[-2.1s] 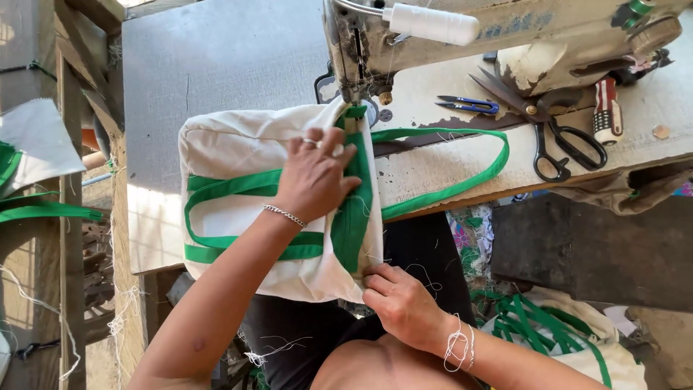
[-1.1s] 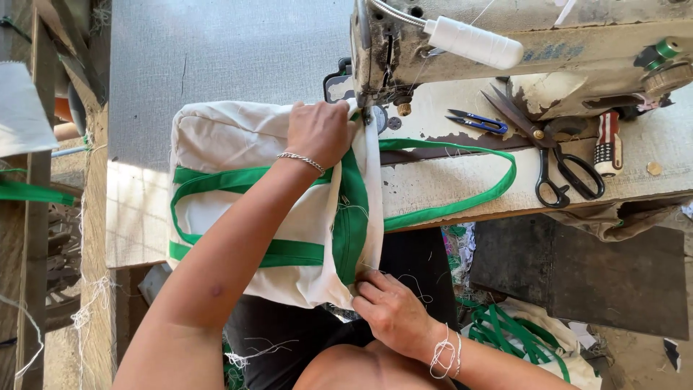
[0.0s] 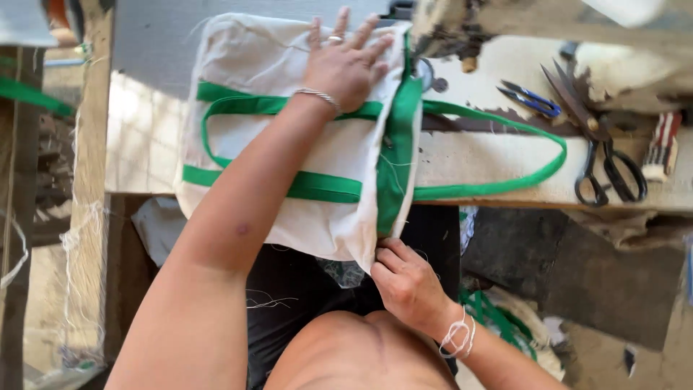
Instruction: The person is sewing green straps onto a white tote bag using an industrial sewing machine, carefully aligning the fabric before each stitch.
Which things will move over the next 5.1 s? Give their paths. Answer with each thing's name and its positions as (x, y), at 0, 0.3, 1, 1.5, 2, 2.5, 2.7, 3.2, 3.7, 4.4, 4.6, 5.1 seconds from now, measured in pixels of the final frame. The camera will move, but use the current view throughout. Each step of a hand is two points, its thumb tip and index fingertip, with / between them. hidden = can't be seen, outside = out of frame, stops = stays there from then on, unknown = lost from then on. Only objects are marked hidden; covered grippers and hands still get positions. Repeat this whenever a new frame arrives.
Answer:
left hand: (390, 63)/(393, 36) (398, 62)/(399, 74) (392, 139)/(403, 109) (390, 136)/(398, 98) (384, 139)/(394, 102) (379, 145)/(404, 111) (383, 143)/(413, 102) (386, 139)/(402, 101) (380, 139)/(401, 95) (387, 137)/(405, 103) (385, 141)/(408, 99) (384, 145)/(404, 105)
right hand: (377, 261)/(381, 275) (370, 265)/(379, 278) (377, 258)/(378, 272) (367, 277)/(381, 273) (396, 128)/(411, 114) (425, 105)/(426, 100) (414, 114)/(416, 104) (417, 112)/(418, 95) (393, 121)/(402, 125) (432, 127)/(432, 120) (422, 115)/(438, 108) (424, 141)/(428, 120)

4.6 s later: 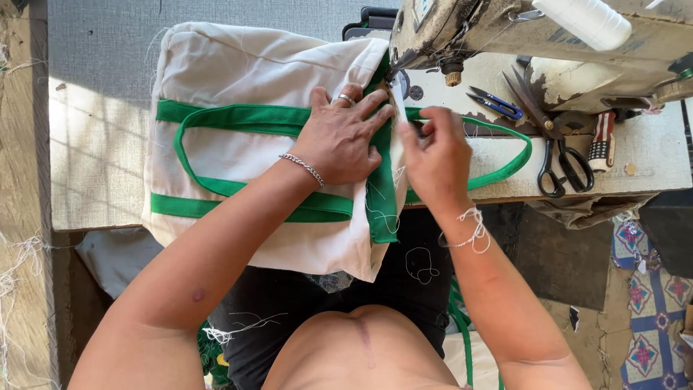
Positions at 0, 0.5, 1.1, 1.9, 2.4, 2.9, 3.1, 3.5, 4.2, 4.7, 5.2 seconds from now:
white tote bag with green straps: (275, 149) (276, 151) (275, 148) (278, 149) (284, 147) (296, 142) (295, 141) (289, 137) (281, 138) (280, 136) (306, 123)
left hand: (374, 150)/(392, 108) (372, 155)/(389, 114) (390, 146)/(391, 109) (381, 147)/(391, 119) (380, 145)/(392, 115) (379, 143)/(395, 110) (379, 139)/(396, 108) (375, 135)/(393, 106) (373, 139)/(393, 109) (374, 132)/(392, 103) (403, 249)/(378, 217)
right hand: (408, 124)/(423, 116) (409, 147)/(411, 127) (397, 140)/(405, 121) (394, 149)/(392, 128) (395, 145)/(389, 127) (399, 143)/(393, 129) (395, 141)/(391, 133) (391, 140)/(387, 124) (391, 143)/(387, 120) (392, 134)/(387, 115) (623, 118)/(617, 121)

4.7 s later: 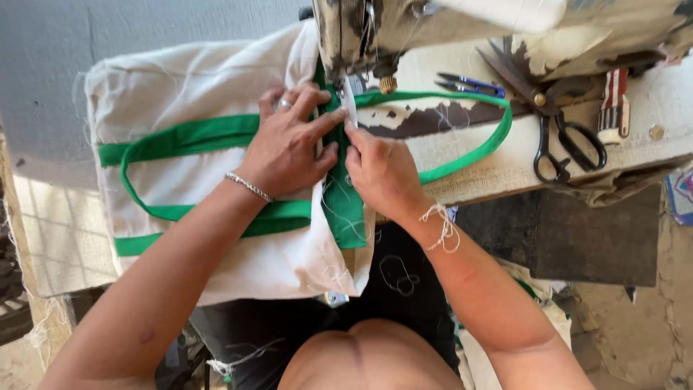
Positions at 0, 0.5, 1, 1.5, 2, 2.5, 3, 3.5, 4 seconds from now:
white tote bag with green straps: (230, 171) (231, 165) (232, 182) (262, 207) (239, 196) (240, 190) (239, 198) (235, 200) (237, 194)
left hand: (334, 146)/(346, 111) (360, 285)/(335, 248) (321, 279)/(310, 299) (251, 259)/(285, 233) (352, 238)/(343, 237) (354, 261)/(366, 205) (341, 277)/(358, 249) (330, 309)/(359, 268) (354, 331)/(359, 262)
right hand: (352, 145)/(346, 124) (611, 96)/(604, 100) unknown

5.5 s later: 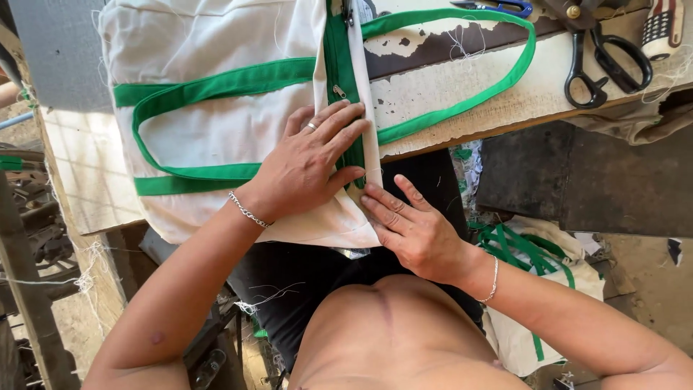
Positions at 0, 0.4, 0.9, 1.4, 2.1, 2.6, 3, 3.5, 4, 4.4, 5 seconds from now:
white tote bag with green straps: (240, 117) (243, 118) (247, 111) (245, 115) (241, 111) (240, 111) (251, 108) (252, 113) (246, 116) (253, 97) (252, 106)
left hand: (361, 166)/(367, 119) (391, 126)/(387, 61) (378, 175)/(392, 137) (368, 181)/(386, 141) (354, 167)/(376, 122) (131, 39)/(125, 46) (153, 27)/(103, 1) (356, 78)/(348, 34) (352, 79)/(351, 45) (349, 59)/(346, 39) (385, 230)/(369, 174)
right hand: (382, 229)/(363, 212) (390, 226)/(366, 211) (390, 220)/(366, 205) (378, 61)/(370, 18) (353, 95)/(346, 30) (350, 101)/(345, 32) (350, 102)/(345, 31) (355, 103)/(353, 35) (358, 106)/(351, 44) (357, 89)/(348, 29) (387, 213)/(382, 202)

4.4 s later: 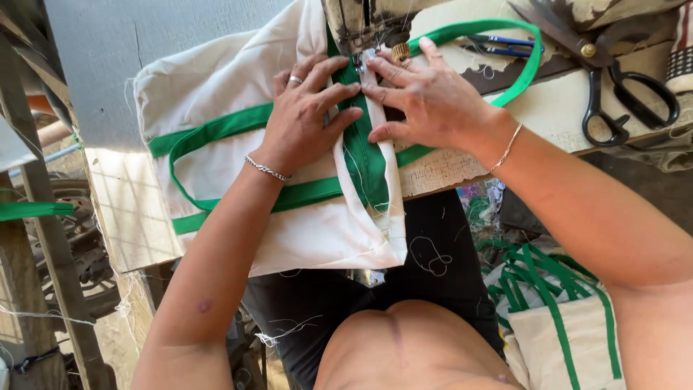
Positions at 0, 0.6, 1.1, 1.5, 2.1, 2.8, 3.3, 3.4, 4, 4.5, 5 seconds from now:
white tote bag with green straps: (271, 149) (269, 166) (276, 161) (274, 159) (268, 159) (264, 164) (274, 158) (275, 147) (276, 134) (260, 101) (251, 75)
left hand: (360, 111)/(357, 93) (396, 281)/(380, 224) (392, 281)/(392, 222) (403, 280)/(397, 206) (393, 274)/(393, 196) (392, 274)/(391, 195) (391, 283)/(393, 194) (388, 277)/(394, 190) (385, 260)/(393, 176) (364, 210)/(376, 134) (359, 176)/(370, 123)
right hand: (368, 139)/(359, 82) (399, 260)/(394, 248) (397, 263)/(393, 253) (397, 270)/(397, 254) (408, 239)/(415, 168) (398, 252)/(383, 239) (404, 255)/(388, 236) (405, 250)/(388, 232) (407, 236)/(388, 218) (390, 194)/(373, 178) (381, 160)/(369, 146)

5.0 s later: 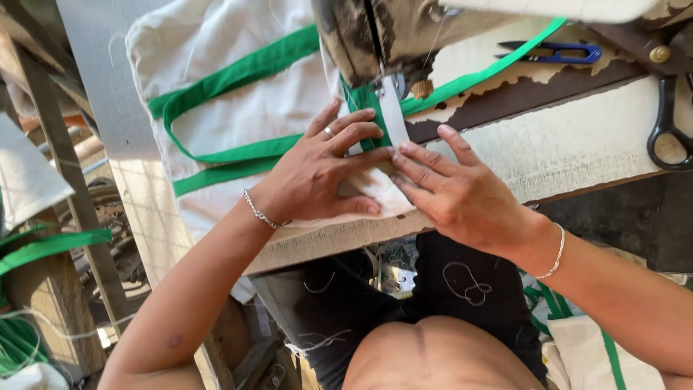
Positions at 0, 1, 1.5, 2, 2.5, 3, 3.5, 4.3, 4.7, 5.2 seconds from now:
white tote bag with green straps: (264, 106) (252, 80) (247, 82) (246, 85) (249, 83) (252, 86) (248, 65) (242, 78) (240, 82) (255, 94)
left hand: (383, 210)/(395, 148) (396, 189)/(375, 167) (386, 180)/(381, 151) (387, 183)/(382, 153) (388, 199)/(384, 143) (377, 211)/(384, 158) (373, 195)/(377, 140) (393, 99)/(366, 87) (247, 50)/(246, 62) (393, 173)/(384, 129)
right hand: (408, 187)/(394, 172) (395, 177)/(392, 167) (396, 169)/(393, 154) (398, 177)/(401, 167) (394, 181)/(397, 167) (398, 179)/(397, 164) (402, 163)/(396, 148) (397, 165)/(403, 156) (395, 169)/(401, 155) (394, 161)/(390, 145)

